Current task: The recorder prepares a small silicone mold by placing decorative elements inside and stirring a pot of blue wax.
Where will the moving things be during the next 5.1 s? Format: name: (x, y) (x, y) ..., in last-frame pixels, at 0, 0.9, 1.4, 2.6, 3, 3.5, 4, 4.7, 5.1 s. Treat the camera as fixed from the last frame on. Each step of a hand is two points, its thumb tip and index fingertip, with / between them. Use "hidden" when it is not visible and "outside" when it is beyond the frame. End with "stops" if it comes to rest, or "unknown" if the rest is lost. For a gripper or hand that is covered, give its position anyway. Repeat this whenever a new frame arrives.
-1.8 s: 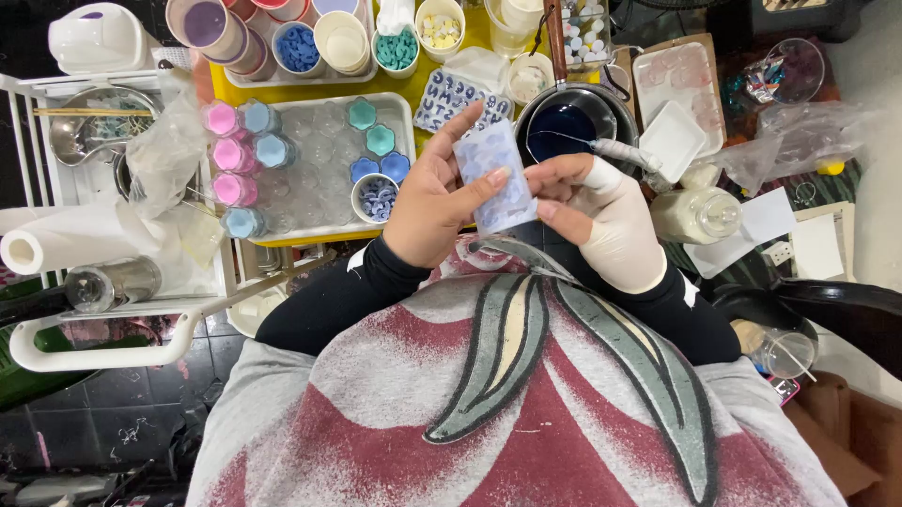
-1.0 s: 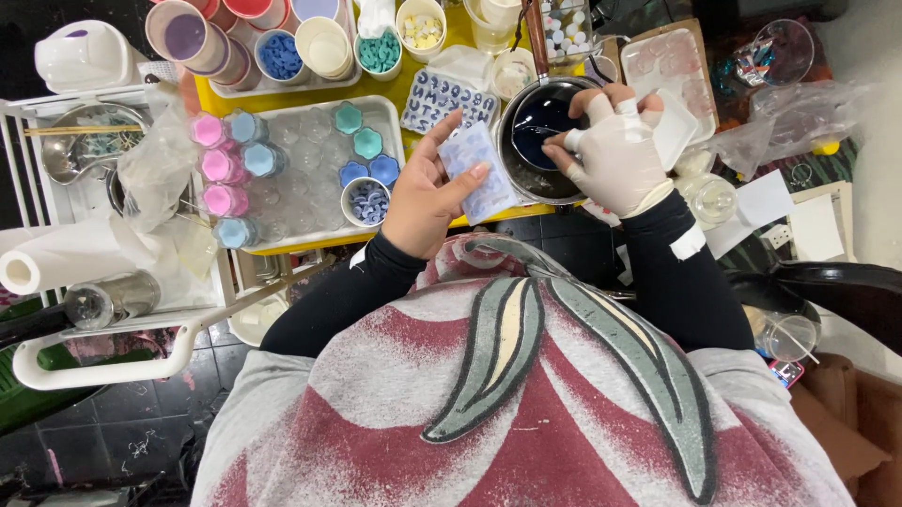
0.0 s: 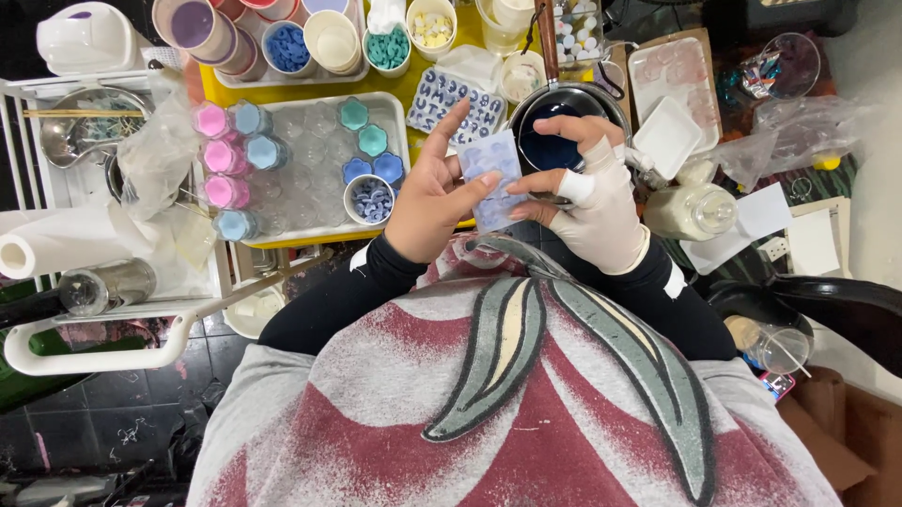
small translucent silicone mold: (493, 180) (496, 178) (497, 178) (459, 182) stops
small blue wax letter: hidden hidden hidden (547, 220) (546, 229) (537, 223) (535, 207) (570, 176) (572, 175)
left hand: (490, 179)/(464, 102) (490, 177)/(469, 108) (489, 175)/(474, 116) (447, 186)/(458, 158) (441, 181)/(442, 159) (507, 208)/(520, 214) (520, 209)/(522, 212) (556, 180)/(560, 184) (561, 180)/(563, 184)
right hand: (511, 217)/(516, 186) (512, 220)/(516, 185) (515, 220)/(526, 191) (548, 225)/(545, 230) (556, 235)/(543, 245) (552, 230)/(535, 236) (537, 239)/(564, 201) (573, 183)/(574, 177) (580, 179)/(574, 178)

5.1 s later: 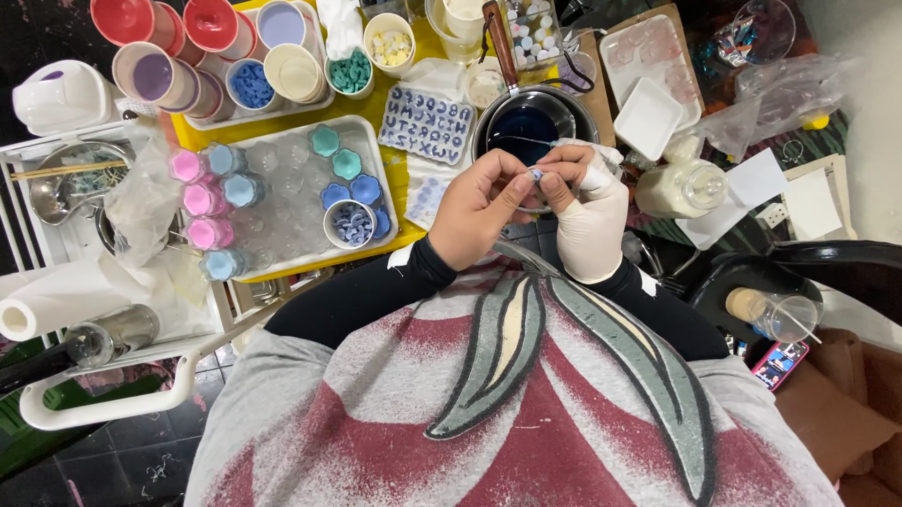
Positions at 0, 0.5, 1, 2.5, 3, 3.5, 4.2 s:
small blue wax letter: (536, 173) (508, 168) (511, 177) (502, 167) (522, 165) stops
left hand: (526, 180)/(529, 183) (496, 176)/(501, 183) (504, 185)/(503, 184) (494, 170)/(496, 177) (510, 167)/(513, 174) (516, 170)/(518, 175) (520, 163)/(517, 167)
right hand: (542, 177)/(538, 176) (519, 159)/(529, 152) (523, 174)/(516, 167) (518, 156)/(516, 150) (529, 161)/(523, 163) (537, 157)/(532, 167) (535, 145)/(538, 145)

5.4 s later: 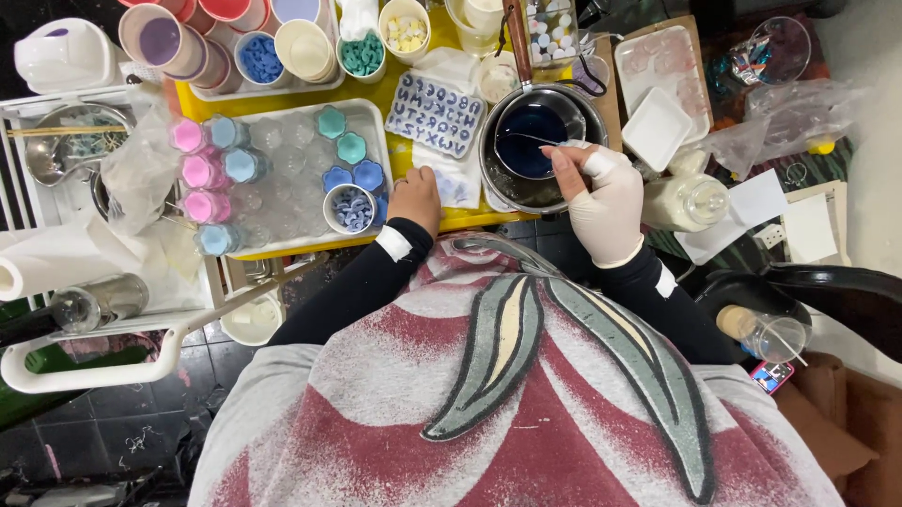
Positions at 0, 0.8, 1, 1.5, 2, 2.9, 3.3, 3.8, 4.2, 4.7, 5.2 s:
small translucent silicone mold: (445, 187) (434, 167) (451, 162) (493, 172) (488, 186) (485, 197) (486, 199) (487, 200) (485, 198) stops
left hand: (441, 208)/(425, 179) (440, 197)/(410, 156) (464, 192)/(424, 134) (483, 184)/(475, 140) (482, 177)/(489, 157) (483, 178)/(500, 179) (487, 179)/(503, 182) (490, 180)/(505, 183) (485, 175)/(502, 179) (482, 176)/(502, 181) (473, 175)/(493, 180)
right hand: (554, 155)/(550, 149) (527, 178)/(531, 179) (503, 184)/(513, 145) (516, 184)/(545, 160) (518, 217)/(552, 173) (512, 213)/(504, 191) (514, 217)/(503, 200) (513, 217)/(509, 201) (509, 215)/(504, 187) (505, 214)/(502, 198) (501, 220)/(501, 196)

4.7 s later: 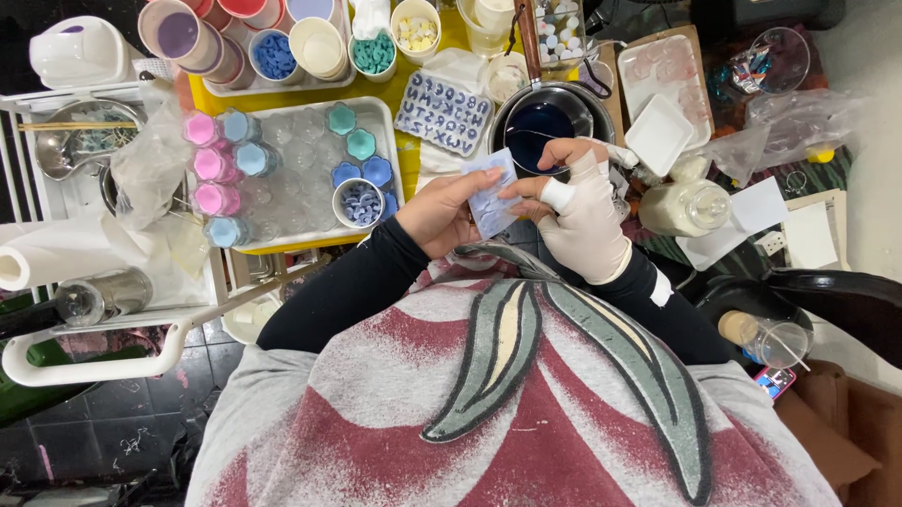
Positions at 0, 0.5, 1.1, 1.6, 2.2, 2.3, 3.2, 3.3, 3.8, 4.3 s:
small translucent silicone mold: (492, 193) (486, 192) (438, 186) (447, 182) (442, 189) stops
small blue wax letter: hidden hidden (528, 183) (542, 199) (531, 212) (536, 211) (551, 195) (553, 195) (558, 193) (559, 186)
left hand: (490, 171)/(510, 177) (481, 170)/(501, 176) (451, 187)/(426, 176) (457, 191)/(419, 144) (520, 203)/(526, 225) (528, 209)/(528, 228) (542, 205)/(541, 209) (543, 204)/(544, 206) (549, 203)/(547, 207) (553, 196)/(546, 192)
right hand: (513, 210)/(511, 193) (509, 215)/(510, 191) (529, 187)/(537, 175) (558, 191)/(553, 195) (536, 207)/(540, 209) (544, 205)/(544, 207) (551, 194)/(551, 188) (552, 192)/(553, 189) (559, 182)/(559, 187) (568, 182)/(561, 186)

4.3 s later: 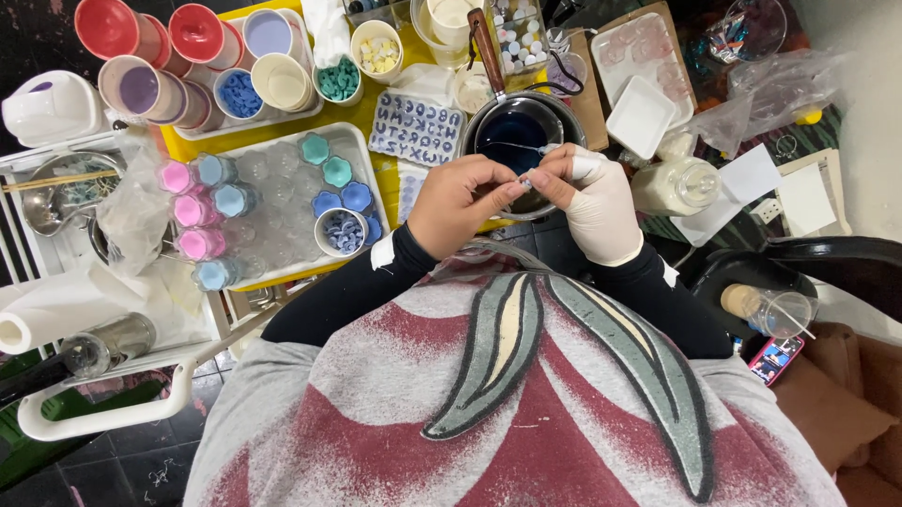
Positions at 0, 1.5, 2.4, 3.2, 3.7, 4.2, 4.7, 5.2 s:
small blue wax letter: (526, 183) (400, 172) (404, 191) (432, 175) (436, 176) (433, 173) (445, 171) (443, 179)
long metal stirrer with ball end: hidden hidden hidden hidden hidden (501, 191) (542, 184) (594, 176)
left hand: (520, 193)/(515, 190) (392, 180)/(398, 181) (389, 197)/(395, 199) (415, 179)/(421, 166) (419, 177)/(432, 162) (421, 177)/(419, 164) (426, 171)/(429, 149) (427, 182)/(422, 160)
right hand: (534, 178)/(529, 183) (520, 139)/(531, 136) (430, 236)/(442, 219) (444, 223)/(451, 213) (456, 209)/(466, 206) (501, 202)/(514, 198) (460, 268)/(455, 243) (629, 211)/(608, 185)

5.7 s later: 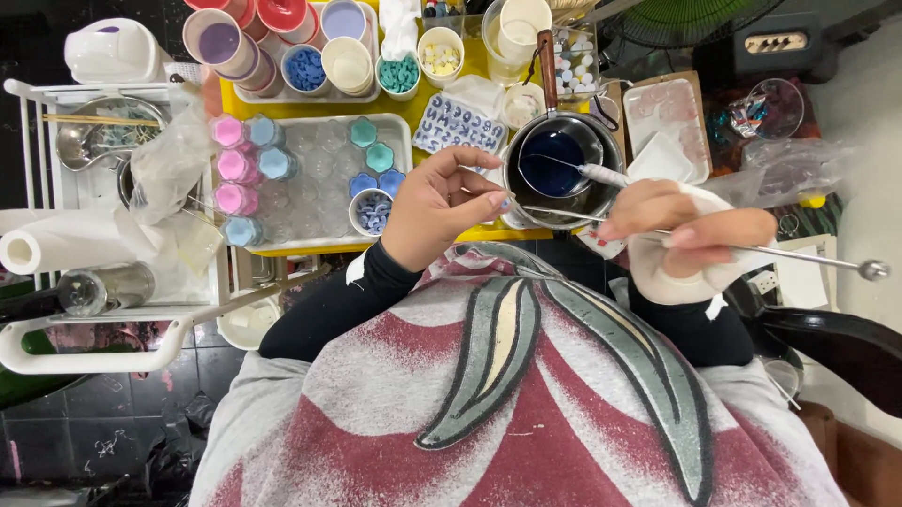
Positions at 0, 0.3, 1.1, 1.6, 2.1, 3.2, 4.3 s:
small blue wax letter: (505, 201) (506, 192) (507, 186) (509, 182) (509, 183) (510, 179) (526, 194)
long metal stirrer with ball end: (698, 241) (664, 221) (614, 246) (640, 224) (615, 246) (640, 217) (564, 174)
left hand: (494, 196)/(494, 163) (495, 189)/(497, 157) (504, 186)/(502, 143) (500, 181)/(495, 133) (499, 180)/(491, 132) (493, 174)/(485, 126) (510, 203)/(511, 139)
right hand: (715, 228)/(685, 205) (656, 230)/(645, 197) (587, 253)/(584, 221) (623, 233)/(621, 203) (610, 268)/(600, 230) (625, 233)/(612, 213) (516, 198)/(525, 179)

